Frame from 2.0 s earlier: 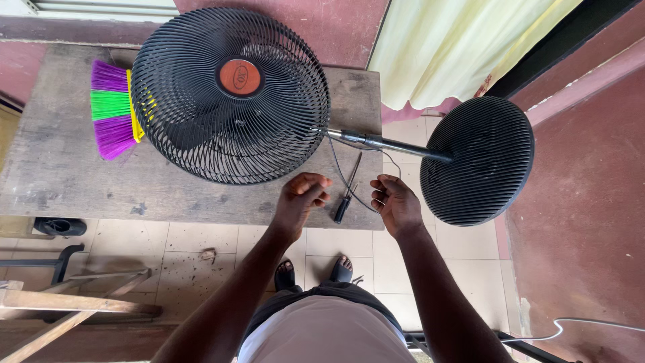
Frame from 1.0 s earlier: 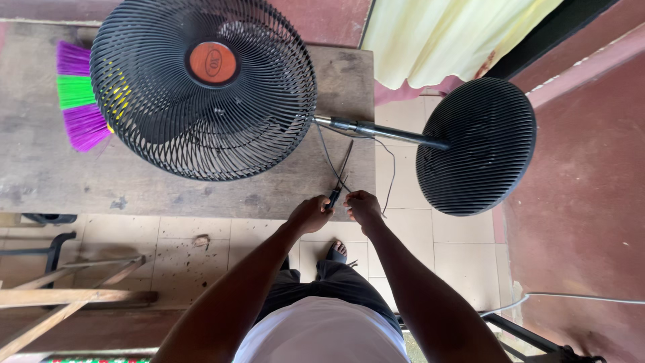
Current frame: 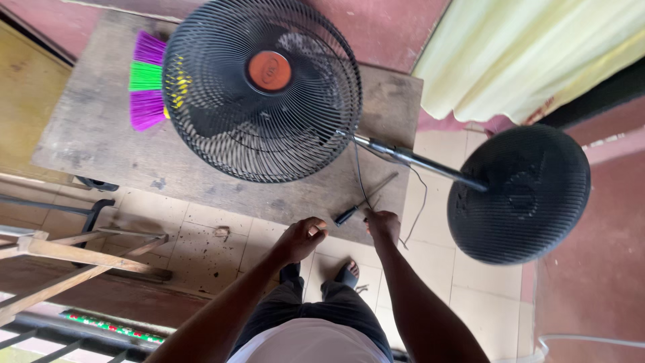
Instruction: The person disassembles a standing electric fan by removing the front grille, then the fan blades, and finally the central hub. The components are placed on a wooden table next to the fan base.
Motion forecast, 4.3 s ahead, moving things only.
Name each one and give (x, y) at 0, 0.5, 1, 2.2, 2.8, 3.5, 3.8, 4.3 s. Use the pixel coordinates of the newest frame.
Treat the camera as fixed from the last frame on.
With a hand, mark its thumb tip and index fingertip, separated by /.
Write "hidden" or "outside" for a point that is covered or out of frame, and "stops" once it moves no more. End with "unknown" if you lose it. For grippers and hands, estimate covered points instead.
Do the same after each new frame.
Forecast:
black standing fan: (280, 99) (280, 99) (280, 99) (260, 97) (240, 107) (214, 120) (210, 115) (190, 109)
small thin screwdriver: (368, 207) (324, 179) (247, 167) (155, 77) (179, 102) (155, 135) (113, 125) (110, 116)
left hand: (327, 232)/(323, 222) (282, 204)/(285, 192) (209, 193)/(216, 182) (149, 121)/(158, 119) (156, 155)/(165, 157) (132, 137)/(141, 129) (136, 134)/(147, 137) (131, 128)/(142, 129)
right hand: (367, 212)/(370, 221) (332, 192)/(328, 191) (255, 174)/(252, 171) (158, 76)/(155, 80) (180, 107)/(181, 110) (155, 136)/(161, 135) (110, 132)/(118, 122) (108, 116)/(114, 110)

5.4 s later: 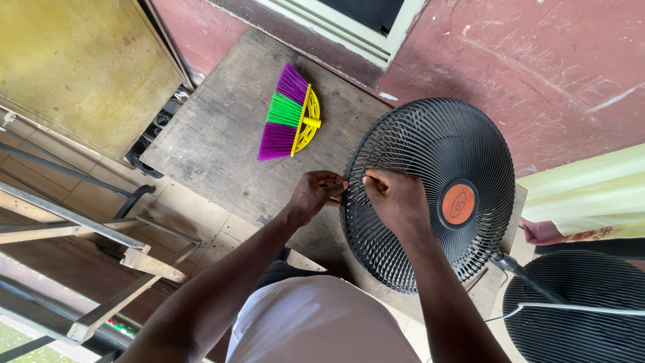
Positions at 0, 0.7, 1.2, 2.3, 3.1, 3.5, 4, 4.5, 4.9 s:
right hand: (365, 181)/(368, 173) (374, 190)/(367, 177) (369, 177)/(378, 170) (373, 177)/(379, 170) (375, 184)/(379, 182) (377, 176)/(388, 180) (372, 182)/(377, 173) stops

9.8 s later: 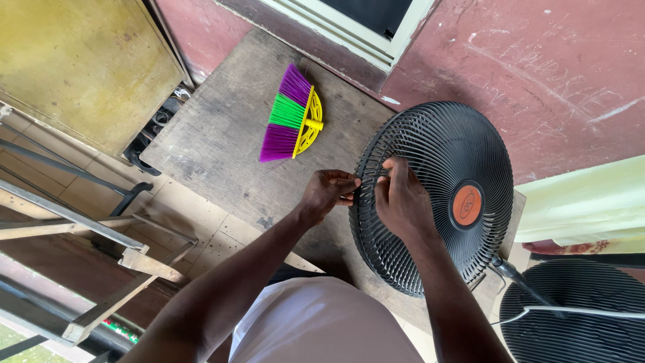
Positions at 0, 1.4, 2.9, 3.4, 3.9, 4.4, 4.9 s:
left hand: (359, 181)/(356, 182) (358, 183)/(356, 184) (359, 179)/(357, 172) (360, 176)/(358, 174) (357, 170)/(357, 167) stops
right hand: (382, 176)/(389, 162) (382, 178)/(387, 167) (383, 173)/(387, 171) (384, 169)/(387, 171) (379, 166)/(383, 169) stops

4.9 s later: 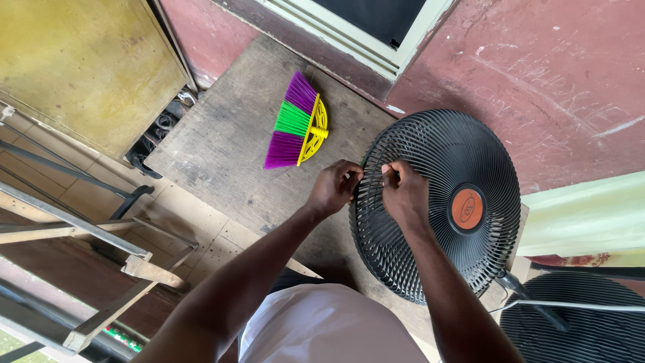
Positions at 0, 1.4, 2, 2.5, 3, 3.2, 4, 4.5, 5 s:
black standing fan: (446, 214) (446, 214) (446, 214) (456, 209) (454, 226) (454, 239) (496, 252) (499, 256) (503, 256)
small thin screwdriver: (383, 173) (332, 187) (401, 169) (462, 200) (459, 202) (457, 205) (469, 219) (511, 207) (514, 198)
left hand: (360, 176)/(360, 174) (266, 211)/(265, 206) (281, 175)/(287, 182) (392, 158)/(372, 145) (363, 208)/(352, 179) (352, 224)/(346, 191) (477, 196)/(476, 163) (486, 197)/(482, 166) (486, 198)/(484, 167)
right hand: (384, 169)/(386, 173) (324, 183)/(328, 182) (412, 171)/(405, 167) (472, 207)/(466, 200) (465, 213)/(462, 203) (461, 210)/(459, 200) (469, 223)/(461, 214) (511, 209)/(515, 197) (514, 203)/(518, 194)

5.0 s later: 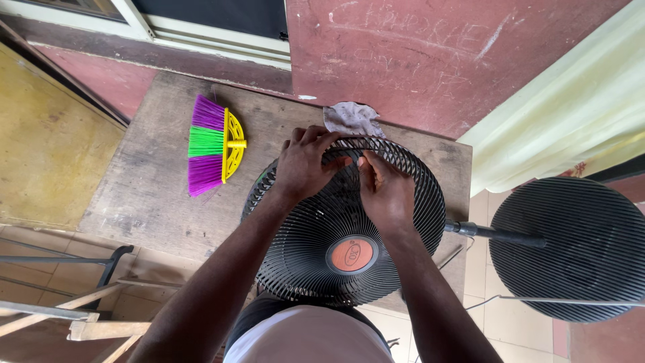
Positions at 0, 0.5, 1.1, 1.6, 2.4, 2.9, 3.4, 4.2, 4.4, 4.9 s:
black standing fan: (363, 219) (358, 226) (354, 228) (359, 230) (357, 230) (352, 227) (350, 223) stops
right hand: (361, 162)/(365, 151) (360, 164)/(359, 157) (361, 165)/(361, 162) (362, 171)/(365, 162) (361, 163)/(359, 167) (358, 161)/(353, 168) (356, 157)/(353, 168) (354, 166)/(354, 166) (359, 166)/(357, 151) (362, 155)/(366, 174)

